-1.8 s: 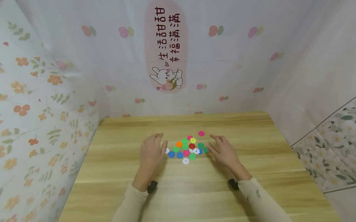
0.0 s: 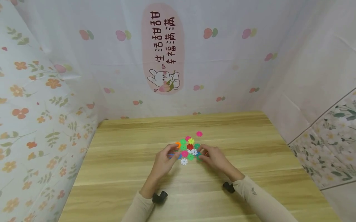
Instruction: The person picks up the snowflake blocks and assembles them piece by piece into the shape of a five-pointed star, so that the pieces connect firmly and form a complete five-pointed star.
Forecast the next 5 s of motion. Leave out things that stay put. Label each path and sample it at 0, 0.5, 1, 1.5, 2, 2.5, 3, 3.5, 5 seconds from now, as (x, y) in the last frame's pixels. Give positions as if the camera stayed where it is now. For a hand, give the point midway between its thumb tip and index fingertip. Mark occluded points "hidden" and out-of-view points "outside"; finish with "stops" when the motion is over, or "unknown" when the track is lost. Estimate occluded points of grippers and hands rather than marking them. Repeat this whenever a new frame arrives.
dark green snowflake block: (199, 155) (186, 155) (175, 149) (171, 148) (173, 147) (176, 148) (181, 149) stops
orange snowflake block: hidden hidden hidden (209, 152) (209, 152) (208, 153) (192, 150) (190, 151) (187, 150)
left hand: (181, 150) (187, 155) (176, 151) (171, 150) (173, 150) (176, 150) (181, 152) stops
right hand: (200, 156) (190, 152) (201, 147) (211, 149) (211, 154) (210, 155) (194, 152) (191, 153) (188, 152)

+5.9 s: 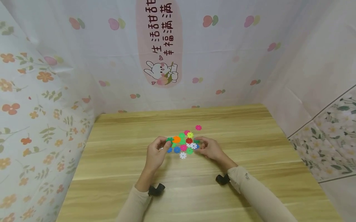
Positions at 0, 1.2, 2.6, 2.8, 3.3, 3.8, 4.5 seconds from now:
dark green snowflake block: (170, 140) (181, 146) (181, 148) (181, 149) (176, 160) (173, 176) (173, 175)
orange snowflake block: (176, 140) (187, 148) (184, 151) (184, 152) (181, 163) (177, 179) (177, 179)
white snowflake block: (194, 146) (193, 144) (188, 147) (188, 148) (182, 159) (178, 174) (179, 174)
left hand: (172, 143) (182, 149) (184, 150) (183, 150) (178, 159) (175, 174) (171, 161)
right hand: (196, 146) (196, 146) (189, 149) (187, 150) (200, 136) (202, 140) (200, 143)

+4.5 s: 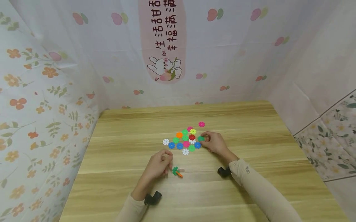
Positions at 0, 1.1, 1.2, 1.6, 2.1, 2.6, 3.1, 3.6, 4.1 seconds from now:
dark green snowflake block: (201, 139) (186, 149) (181, 146) (173, 141) (172, 141) (174, 142) stops
left hand: (174, 157) (186, 150) (183, 149) (175, 143) (175, 143) (177, 144) stops
right hand: (203, 140) (188, 148) (191, 142) (201, 142) (199, 147) stops

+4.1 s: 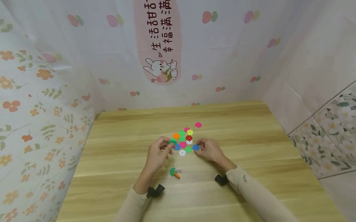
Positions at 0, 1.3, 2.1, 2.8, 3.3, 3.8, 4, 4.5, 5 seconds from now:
blue snowflake block: (196, 147) (185, 147) (183, 144) (183, 145) (174, 140) stops
right hand: (198, 149) (188, 148) (186, 146) (186, 145) (193, 137) (191, 139) (192, 139) (190, 139) (188, 139)

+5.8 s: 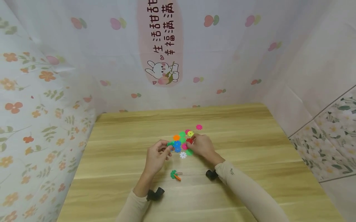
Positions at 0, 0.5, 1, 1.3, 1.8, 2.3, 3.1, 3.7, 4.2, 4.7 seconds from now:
dark green snowflake block: (171, 144) (178, 146) (178, 147) (178, 147) (179, 148) (169, 153) (169, 172) stops
blue snowflake block: (177, 144) (181, 149) (182, 151) (182, 152) (184, 153) (175, 154) (174, 171) stops
red snowflake block: (190, 141) (187, 145) (185, 147) (185, 147) (185, 148) (173, 151) (171, 166) stops
white snowflake block: (190, 143) (190, 143) (190, 143) (190, 143) (190, 143) (190, 143) (190, 144) (190, 145) (182, 155) (167, 148)
left hand: (173, 147) (179, 149) (180, 150) (180, 151) (181, 152) (172, 156) (168, 162) (172, 158) (181, 155) (171, 150)
right hand: (191, 142) (189, 147) (186, 150) (186, 150) (186, 151) (194, 142) (192, 145) (193, 146) (185, 156) (194, 145)

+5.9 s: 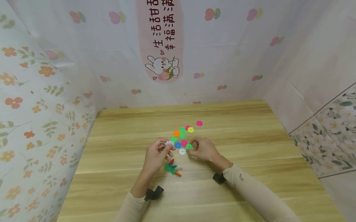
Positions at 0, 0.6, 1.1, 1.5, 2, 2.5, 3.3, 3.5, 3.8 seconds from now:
white snowflake block: (170, 144) (177, 144) (179, 144) (179, 142) (178, 145) (163, 138) (166, 139) (168, 139) (169, 140)
light green snowflake block: (190, 147) (186, 143) (188, 143) (186, 142) (184, 145) (170, 137) (173, 139) (175, 139) (176, 140)
left hand: (173, 145) (181, 146) (182, 146) (182, 146) (181, 150) (167, 140) (170, 142) (172, 142) (173, 142)
right hand: (191, 148) (188, 146) (189, 146) (188, 144) (187, 147) (196, 129) (192, 131) stops

